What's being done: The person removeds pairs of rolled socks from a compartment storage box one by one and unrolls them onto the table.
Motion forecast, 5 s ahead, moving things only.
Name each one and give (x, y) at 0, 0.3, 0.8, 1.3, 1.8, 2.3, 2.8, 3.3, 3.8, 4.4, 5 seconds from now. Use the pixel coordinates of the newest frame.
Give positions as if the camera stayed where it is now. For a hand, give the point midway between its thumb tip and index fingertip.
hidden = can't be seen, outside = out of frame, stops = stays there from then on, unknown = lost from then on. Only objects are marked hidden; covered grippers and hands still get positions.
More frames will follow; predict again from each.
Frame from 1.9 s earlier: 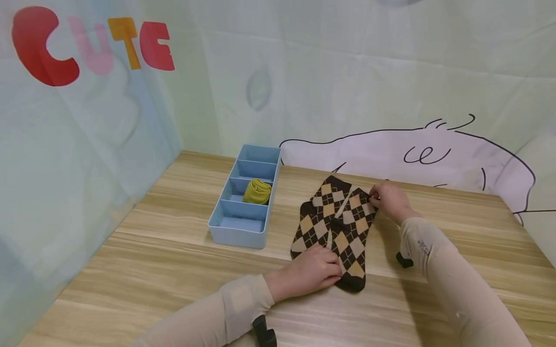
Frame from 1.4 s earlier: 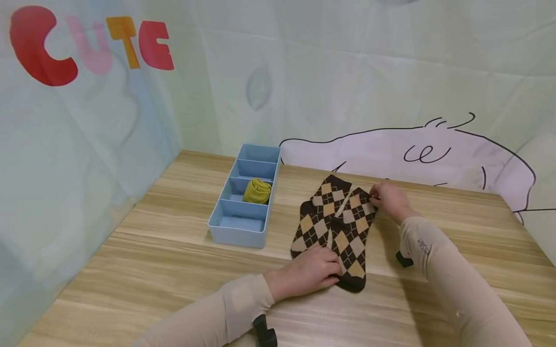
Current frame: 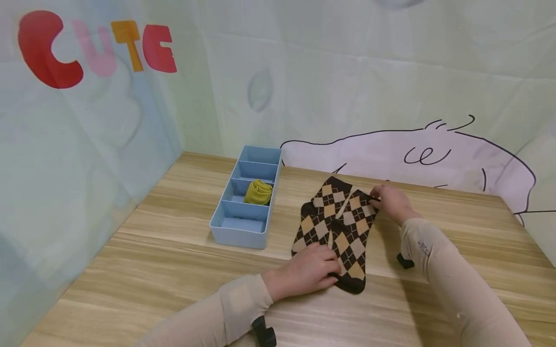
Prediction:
left hand: (328, 275) (326, 272) (319, 267) (316, 262) (309, 255) (302, 245) (297, 241) (292, 238) (288, 237) (283, 237) (276, 236)
right hand: (358, 199) (359, 198) (358, 195) (354, 193) (349, 193) (341, 193) (332, 195) (324, 196) (319, 196) (312, 198) (304, 198)

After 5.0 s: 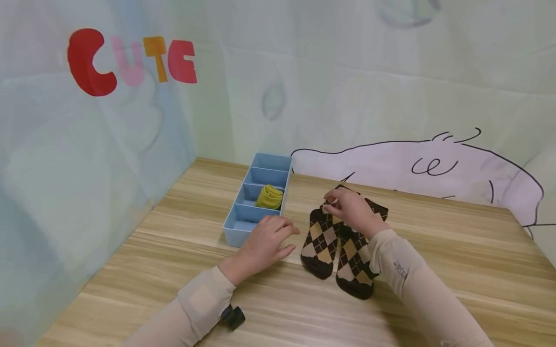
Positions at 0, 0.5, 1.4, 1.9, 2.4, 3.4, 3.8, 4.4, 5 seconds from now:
left hand: (287, 238) (282, 235) (272, 231) (267, 230) (260, 229) (244, 221) (237, 219) stops
right hand: (313, 203) (310, 203) (299, 201) (293, 201) (287, 200) (273, 196) (268, 194) (264, 196) (262, 198)

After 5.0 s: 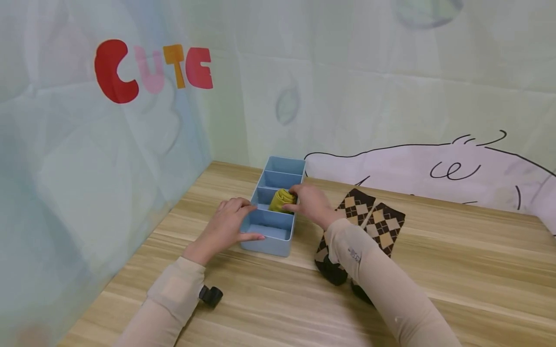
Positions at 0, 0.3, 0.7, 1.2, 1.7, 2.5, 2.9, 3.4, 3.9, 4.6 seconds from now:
rolled yellow socks: (282, 200) (282, 201) (282, 201) (281, 201) (280, 199) (280, 196) (281, 195) (283, 194) (288, 192) (298, 192)
left hand: (250, 222) (250, 222) (250, 222) (250, 222) (250, 222) (250, 222) (251, 222) (255, 221) (260, 221) (268, 224)
right hand: (275, 200) (274, 201) (274, 200) (273, 199) (273, 196) (274, 191) (275, 189) (276, 186) (281, 184) (291, 183)

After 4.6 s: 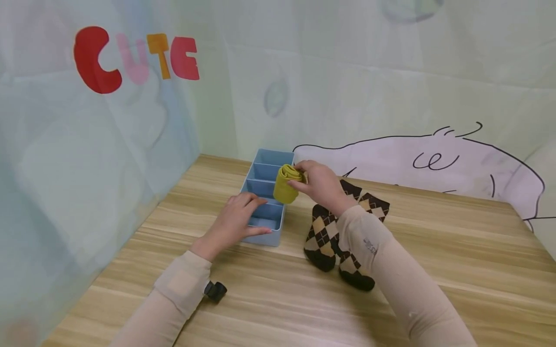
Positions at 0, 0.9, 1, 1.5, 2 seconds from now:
rolled yellow socks: (288, 184) (301, 186) (303, 187) (307, 190) hidden
left hand: (259, 217) (269, 220) stops
right hand: (281, 176) (294, 178) (295, 179) (299, 182) unknown

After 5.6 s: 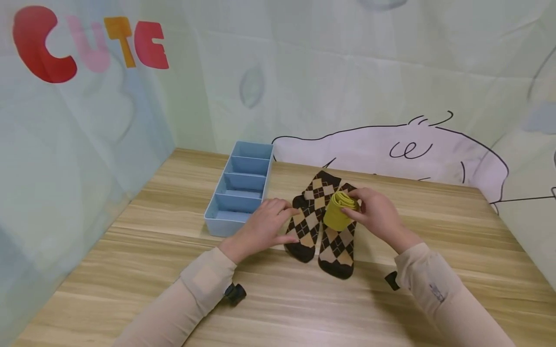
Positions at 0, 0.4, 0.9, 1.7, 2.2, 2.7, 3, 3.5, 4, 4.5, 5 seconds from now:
rolled yellow socks: (340, 211) (347, 214) (355, 219) (366, 229) (370, 233) (373, 238) stops
left hand: (288, 225) (291, 226) (297, 227) (304, 228) (307, 230) (315, 233) (319, 233) (325, 234) (339, 237) (342, 237) (348, 239)
right hand: (334, 202) (342, 206) (349, 211) (360, 220) (364, 224) (366, 228) (367, 230) stops

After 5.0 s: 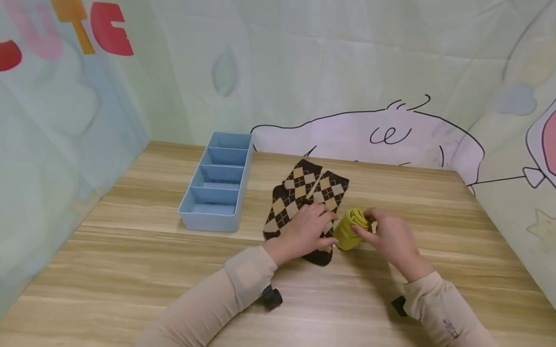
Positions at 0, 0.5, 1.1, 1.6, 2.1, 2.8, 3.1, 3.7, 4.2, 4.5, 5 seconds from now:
rolled yellow socks: (351, 229) (351, 230) (352, 231) (355, 233) (354, 234) (356, 234) (356, 234) (356, 237) (355, 240) stops
left hand: (327, 228) (332, 229) (337, 230) (338, 232) (338, 232) (338, 231) (337, 231) (335, 231) stops
right hand: (347, 221) (348, 221) (350, 224) (352, 222) (348, 232) (351, 230) (353, 232) (353, 235) (351, 239) stops

